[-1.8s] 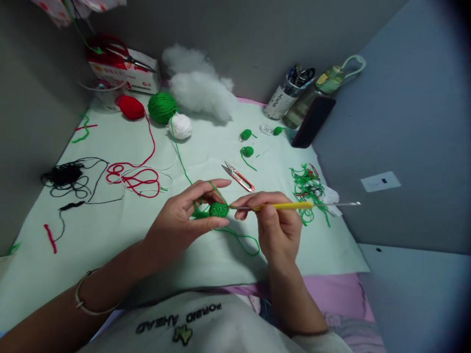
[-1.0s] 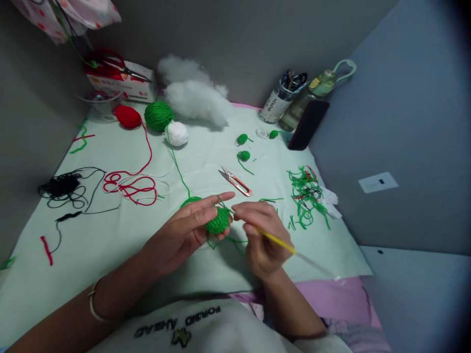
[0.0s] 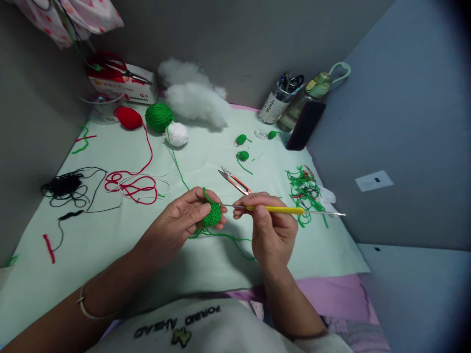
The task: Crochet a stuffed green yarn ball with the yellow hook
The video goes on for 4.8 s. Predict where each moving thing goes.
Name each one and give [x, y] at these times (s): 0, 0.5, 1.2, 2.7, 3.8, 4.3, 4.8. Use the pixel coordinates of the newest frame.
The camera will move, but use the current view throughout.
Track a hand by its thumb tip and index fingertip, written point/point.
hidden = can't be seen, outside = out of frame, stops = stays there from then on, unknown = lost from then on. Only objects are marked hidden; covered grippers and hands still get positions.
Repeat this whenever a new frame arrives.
yellow crochet hook: [280, 209] [274, 247] [275, 228] [278, 264] [273, 215] [277, 210] [277, 199]
small green crocheted ball: [212, 214] [214, 215] [220, 217] [222, 218] [222, 219] [222, 212] [217, 212]
left hand: [216, 202]/[218, 203] [218, 203]/[218, 203] [227, 219]/[224, 179] [230, 214]/[226, 182] [225, 209]/[230, 189] [229, 217]/[223, 182] [222, 202]/[225, 199]
right hand: [255, 205]/[244, 203] [237, 224]/[227, 215] [248, 214]/[236, 210] [246, 236]/[230, 226] [254, 211]/[242, 210] [251, 203]/[241, 199] [255, 193]/[243, 193]

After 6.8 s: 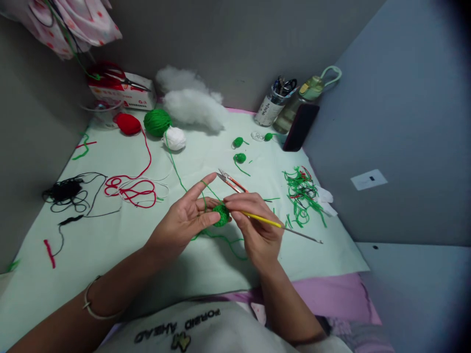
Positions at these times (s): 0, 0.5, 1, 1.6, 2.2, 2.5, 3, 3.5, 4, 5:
yellow crochet hook: [266, 221] [262, 208] [262, 215] [266, 205] [263, 203] [270, 198] [252, 199] [258, 201] [247, 197] [172, 250]
small green crocheted ball: [220, 216] [215, 211] [218, 209] [217, 216] [215, 211] [211, 211] [218, 218] [212, 214] [206, 216] [172, 211]
red thread snips: [232, 182] [232, 182] [232, 182] [232, 182] [232, 182] [232, 182] [232, 182] [232, 182] [232, 182] [199, 198]
loose green yarn strand: [210, 236] [210, 237] [209, 236] [213, 238] [208, 233] [206, 230] [206, 232] [203, 231] [199, 231] [194, 224]
left hand: [223, 211]/[216, 174] [218, 200]/[225, 186] [222, 206]/[223, 182] [220, 204]/[227, 183] [221, 199]/[219, 175] [220, 196]/[219, 175] [224, 199]/[221, 174] [220, 196]/[214, 170] [214, 189]/[209, 192] [164, 196]/[159, 205]
right hand: [233, 210]/[226, 206] [233, 202]/[227, 200] [233, 207]/[224, 200] [241, 199]/[233, 197] [236, 199]/[225, 197] [240, 198]/[230, 195] [230, 193]/[221, 193] [233, 196]/[222, 193] [221, 194]/[216, 187] [194, 207]/[196, 196]

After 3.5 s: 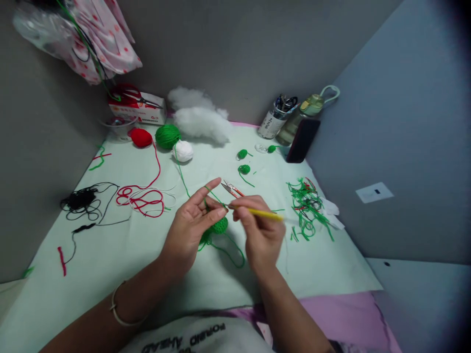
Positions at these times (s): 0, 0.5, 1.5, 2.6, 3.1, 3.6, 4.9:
yellow crochet hook: [265, 214] [254, 210] [184, 260] [264, 181] [241, 187] [265, 176] [275, 192]
small green crocheted ball: [219, 225] [213, 226] [182, 222] [206, 215] [204, 202] [221, 181] [260, 185]
red thread snips: [233, 190] [233, 190] [206, 210] [232, 189] stops
loose green yarn strand: [210, 242] [207, 242] [203, 235] [209, 235] [209, 235] [209, 235] [195, 199]
left hand: [228, 207]/[222, 182] [223, 202]/[218, 204] [178, 208]/[172, 216] [222, 200]/[222, 197] [228, 198]/[227, 202] [245, 181]/[243, 180] [205, 216]/[212, 206]
right hand: [240, 208]/[230, 205] [229, 206]/[225, 200] [203, 218]/[204, 207] [258, 176]/[244, 166] [230, 192]/[228, 204] [255, 179]/[250, 189] [292, 145]/[311, 139]

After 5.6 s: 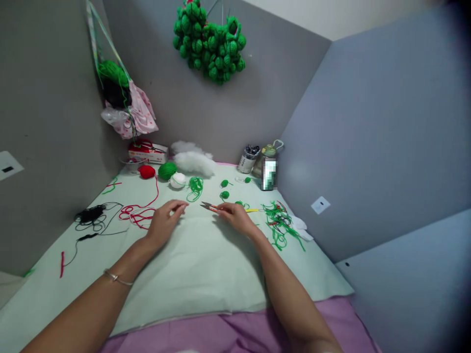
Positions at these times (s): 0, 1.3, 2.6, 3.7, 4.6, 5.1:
yellow crochet hook: [251, 211] hidden [226, 202] [231, 208] [198, 204] [209, 197]
red thread snips: [213, 209] [213, 209] [213, 209] [213, 209] [206, 201] [199, 195]
loose green yarn strand: [194, 188] [194, 188] [194, 188] [195, 198] [184, 208] [204, 190]
left hand: [187, 203]/[189, 201] [190, 217]/[192, 221] [201, 222]/[197, 204] [189, 197]/[193, 189] [177, 200]/[184, 202] [148, 200]/[148, 201]
right hand: [219, 210]/[216, 209] [241, 200]/[237, 200] [221, 203]/[222, 207] [217, 207]/[218, 212] [189, 200]/[188, 203] [194, 195]/[194, 199]

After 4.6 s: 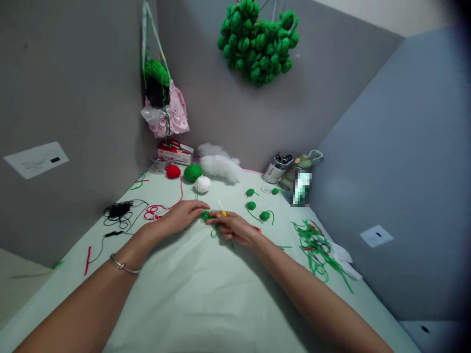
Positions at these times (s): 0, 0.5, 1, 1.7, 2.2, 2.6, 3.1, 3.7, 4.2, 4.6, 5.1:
yellow crochet hook: [224, 214] [238, 209] [240, 228] [255, 221] [263, 219] [259, 222] [258, 224] [263, 219] [254, 224] [261, 220] [239, 234]
red thread snips: [237, 213] [233, 208] [248, 230] stops
loose green yarn strand: [210, 217] [236, 201] [236, 207] stops
loose red yarn strand: [156, 212] [166, 218] [174, 210] [225, 223] [228, 222] [233, 219] [230, 238] [235, 234] [223, 242] [228, 242] [226, 240]
left hand: [204, 208]/[209, 209] [173, 203]/[174, 204] [187, 201]/[186, 206] [226, 230]/[227, 218] [216, 202]/[217, 194] [228, 211]/[224, 217] [228, 226]/[224, 234] [235, 232]/[233, 240] [230, 220]/[227, 220] [236, 234]/[236, 229] [225, 221]/[227, 222]
right hand: [216, 210]/[214, 211] [225, 206]/[223, 209] [225, 227]/[221, 233] [240, 218]/[241, 225] [248, 219]/[248, 225] [245, 223]/[244, 230] [244, 221]/[241, 231] [252, 216]/[250, 226] [240, 220]/[234, 227] [245, 217]/[245, 221] [223, 237]/[227, 242]

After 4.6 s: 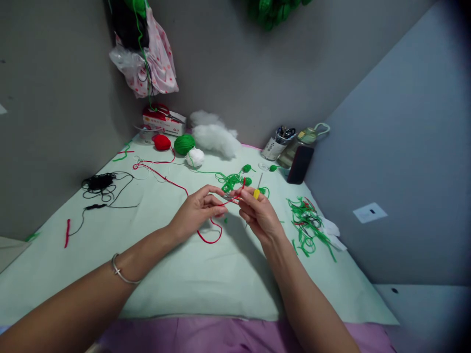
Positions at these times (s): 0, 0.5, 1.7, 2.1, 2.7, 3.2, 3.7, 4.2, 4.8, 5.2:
yellow crochet hook: [257, 194] [232, 208] [243, 203] [245, 201] [256, 214] [279, 236] [245, 280] [279, 234] [279, 241] [293, 254]
loose red yarn strand: [213, 216] [209, 212] [218, 209] [223, 209] [224, 208] [225, 221] [227, 227] [230, 238] [236, 246] [242, 249]
left hand: [229, 209]/[229, 204] [217, 195]/[220, 196] [228, 204]/[225, 205] [234, 206]/[231, 209] [229, 212]/[225, 216] [229, 222]/[226, 223] [231, 227]/[225, 233] [231, 234]/[226, 241] [228, 231]/[230, 227] [226, 198]/[239, 245]
right hand: [239, 190]/[239, 195] [214, 211]/[219, 217] [226, 199]/[229, 205] [227, 197]/[229, 202] [258, 188]/[239, 203] [259, 229]/[259, 229] [234, 252]/[226, 235] [262, 230]/[249, 235] [262, 233]/[249, 233] [272, 248]/[259, 251]

